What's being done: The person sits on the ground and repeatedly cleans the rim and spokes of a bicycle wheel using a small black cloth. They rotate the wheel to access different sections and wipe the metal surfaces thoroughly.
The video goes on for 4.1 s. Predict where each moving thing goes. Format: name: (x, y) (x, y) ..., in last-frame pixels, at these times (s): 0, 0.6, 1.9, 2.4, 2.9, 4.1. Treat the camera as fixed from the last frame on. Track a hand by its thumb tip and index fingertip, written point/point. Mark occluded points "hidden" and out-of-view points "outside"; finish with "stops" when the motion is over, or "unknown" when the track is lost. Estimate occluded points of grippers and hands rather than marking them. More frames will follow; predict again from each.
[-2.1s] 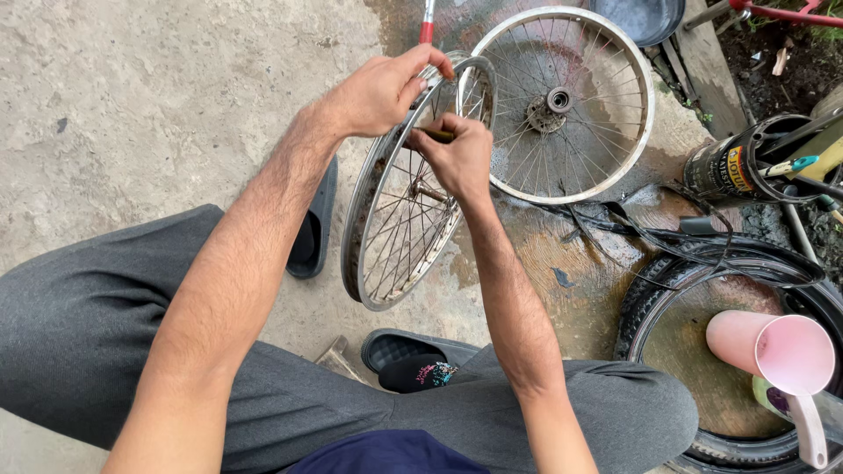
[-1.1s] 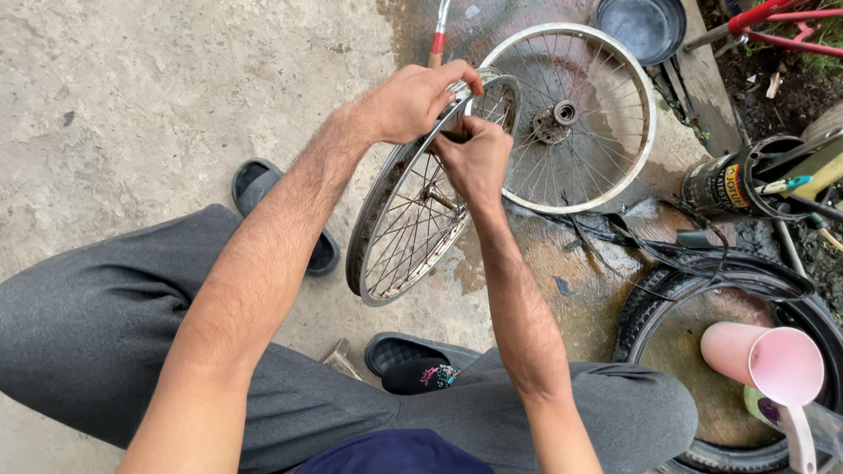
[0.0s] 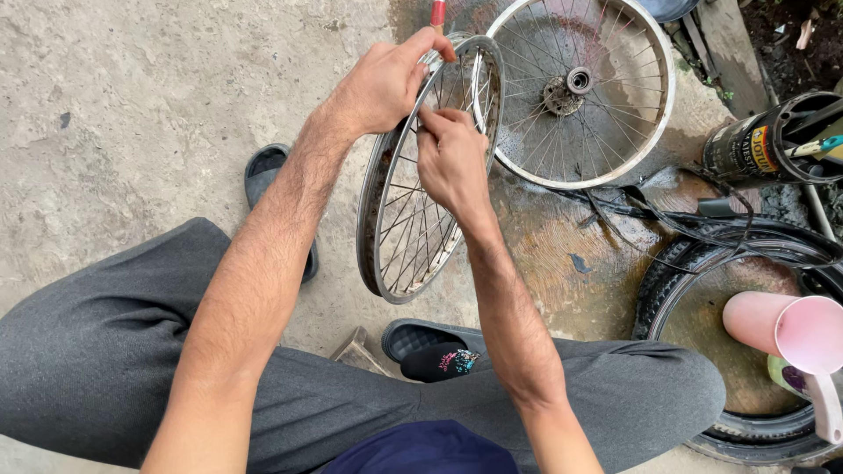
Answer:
small black cloth: (418, 122) (416, 123) (416, 118) (413, 123) (407, 126) (426, 149)
left hand: (425, 66)/(447, 55) (419, 67)/(441, 56) (414, 64)/(435, 56) (408, 64)/(431, 54) (407, 65)/(427, 59) (445, 67)/(469, 63)
right hand: (429, 135)/(419, 112) (431, 135)/(418, 109) (424, 124)/(407, 102) (420, 135)/(410, 116) (425, 138)/(410, 117) (437, 142)/(435, 161)

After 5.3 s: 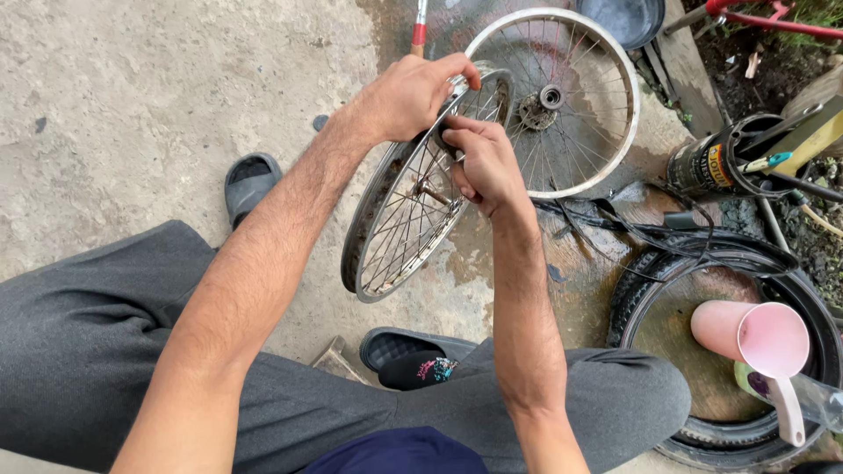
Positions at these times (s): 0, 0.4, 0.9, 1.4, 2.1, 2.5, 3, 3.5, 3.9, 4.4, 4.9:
silver spoked bicycle wheel with slim hub: (425, 187) (424, 186) (426, 187) (423, 181) (422, 182) (422, 188) (504, 208) (520, 234) (516, 231) (512, 230) (512, 224)
small black cloth: (445, 133) (437, 137) (435, 137) (426, 132) (427, 125) (423, 136) (582, 179) (551, 231) (562, 225) (560, 227) (555, 233)
left hand: (448, 83)/(471, 81) (449, 82)/(470, 83) (445, 74)/(468, 71) (438, 73)/(460, 69) (431, 71)/(456, 69) (429, 75)/(453, 76) (501, 104)/(499, 93) (551, 166)/(530, 158) (557, 182)/(534, 183) stops
right hand: (447, 135)/(428, 123) (439, 142)/(428, 120) (434, 138)/(422, 112) (429, 138)/(423, 107) (435, 140)/(428, 112) (433, 148)/(422, 122) (604, 187)/(590, 153) (556, 243)/(560, 221) (566, 236)/(579, 220) (556, 225)/(554, 212) (553, 223)/(545, 213)

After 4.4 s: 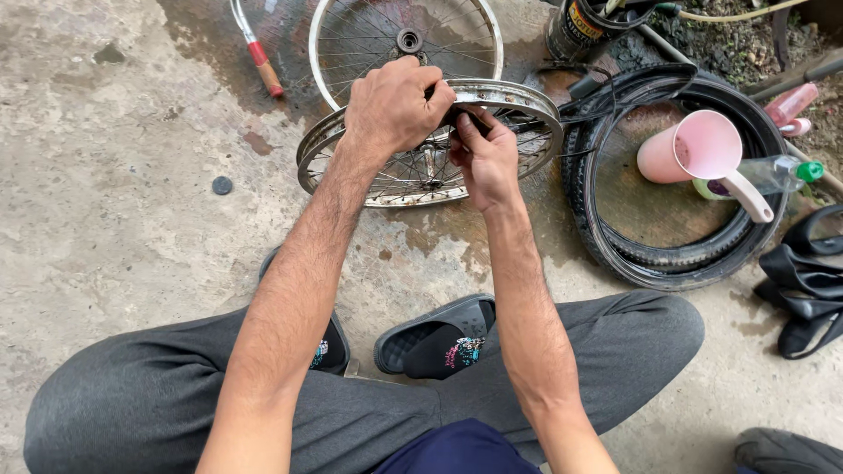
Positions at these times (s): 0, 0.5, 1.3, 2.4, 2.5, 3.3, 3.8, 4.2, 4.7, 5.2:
silver spoked bicycle wheel with slim hub: (429, 145) (427, 141) (424, 133) (425, 134) (425, 131) (429, 128) (427, 131) (425, 130) (432, 128) (440, 127)
small black cloth: (468, 120) (466, 127) (464, 112) (465, 120) (466, 114) (471, 122) (466, 123) (464, 128) (489, 97) (485, 125)
left hand: (442, 81)/(430, 94) (442, 79)/(430, 95) (440, 62)/(430, 80) (442, 59)/(428, 83) (442, 59)/(429, 77) (448, 59)/(433, 91) (447, 62)/(431, 94) (447, 57)/(434, 91) (462, 55)/(449, 80) (472, 50)/(457, 80)
right hand: (463, 120)/(456, 110) (460, 120)/(449, 116) (456, 117)/(444, 110) (462, 119)/(451, 111) (462, 113)/(451, 105) (468, 119)/(458, 106) (470, 110)/(458, 99) (469, 118)/(459, 104) (485, 105)/(478, 87) (493, 116)/(487, 99)

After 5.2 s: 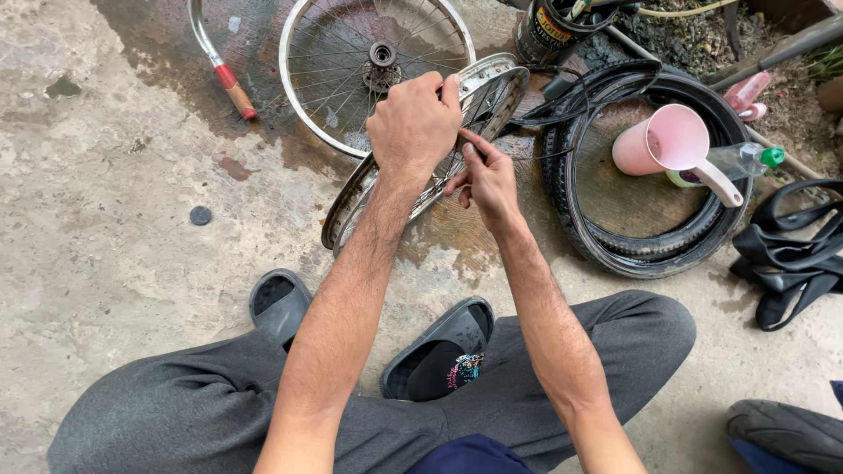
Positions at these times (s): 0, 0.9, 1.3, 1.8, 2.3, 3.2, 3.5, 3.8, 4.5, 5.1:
silver spoked bicycle wheel with slim hub: (427, 153) (418, 154) (412, 153) (410, 153) (408, 156) (416, 150) (413, 154) (416, 155) stops
small black cloth: (469, 145) (474, 109) (470, 121) hidden hidden hidden hidden hidden hidden hidden
right hand: (476, 137)/(468, 119) (475, 120)/(462, 106) (473, 150)/(466, 128) (464, 140)/(464, 125) (454, 161)/(461, 152) (473, 151)/(475, 140) (470, 161)/(452, 147) (483, 144)/(480, 134) (474, 151)/(456, 139) (490, 141)/(475, 130)

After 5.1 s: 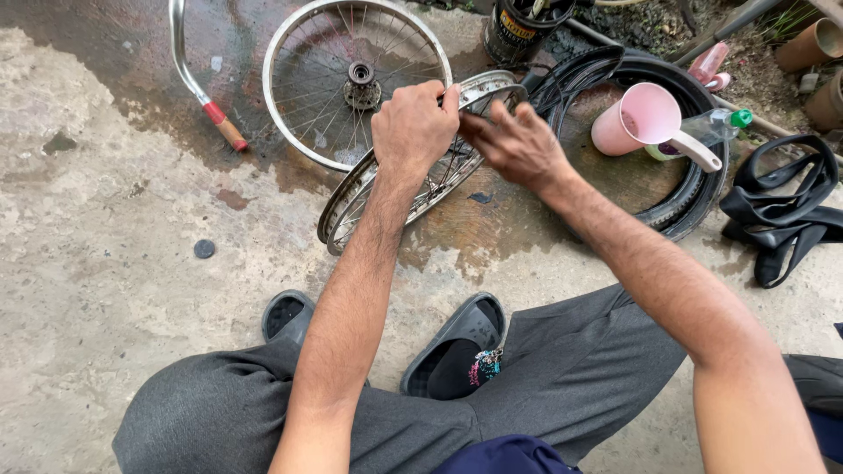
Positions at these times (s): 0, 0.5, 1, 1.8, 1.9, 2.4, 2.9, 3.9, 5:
silver spoked bicycle wheel with slim hub: (421, 162) (435, 167) (432, 164) (454, 178) (460, 177) (587, 113) (641, 96) (563, 139) (564, 142)
left hand: (453, 89)/(441, 112) (447, 89)/(428, 107) (438, 160)/(424, 157) (466, 134)/(464, 132) (480, 137)/(476, 134) (695, 9)/outside (675, 56)/(670, 54) (580, 119)/(577, 114) (575, 143)/(570, 134)
right hand: (483, 138)/(468, 129) (548, 120)/(535, 104) (495, 96)/(484, 78) (524, 117)/(513, 101) (525, 128)/(518, 109) (759, 35)/outside outside (655, 69)/(645, 73) (606, 126)/(597, 110)

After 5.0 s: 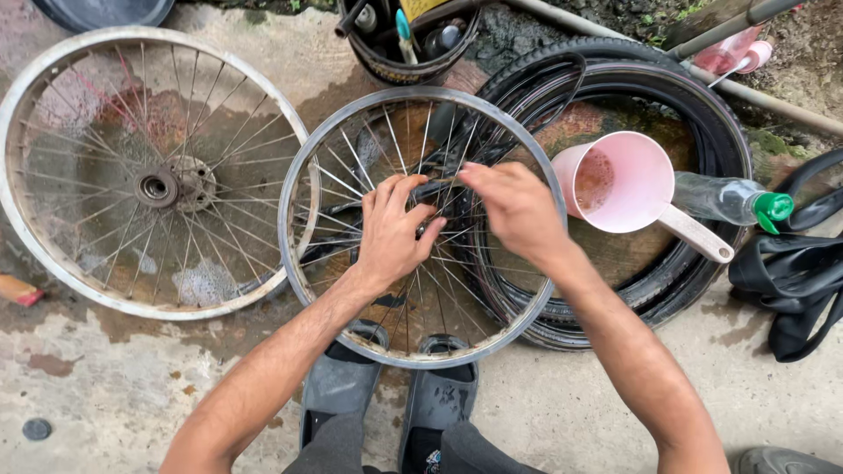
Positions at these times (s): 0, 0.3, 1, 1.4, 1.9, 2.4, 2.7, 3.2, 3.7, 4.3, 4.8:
left hand: (441, 225)/(432, 212) (439, 217)/(428, 214) (436, 213)/(424, 216) (438, 214)/(425, 214) (434, 214)/(423, 214) (435, 214)/(424, 214) (432, 213)/(422, 212) (434, 213)/(423, 211) (433, 209)/(424, 208) stops
right hand: (486, 195)/(464, 176) (474, 194)/(447, 179) (461, 195)/(439, 186) (462, 190)/(444, 186) (447, 204)/(440, 179) (450, 155)/(455, 142) (445, 166)/(444, 156) (440, 174)/(439, 165) (498, 156)/(486, 136) (481, 185)/(468, 155) (478, 193)/(462, 162)

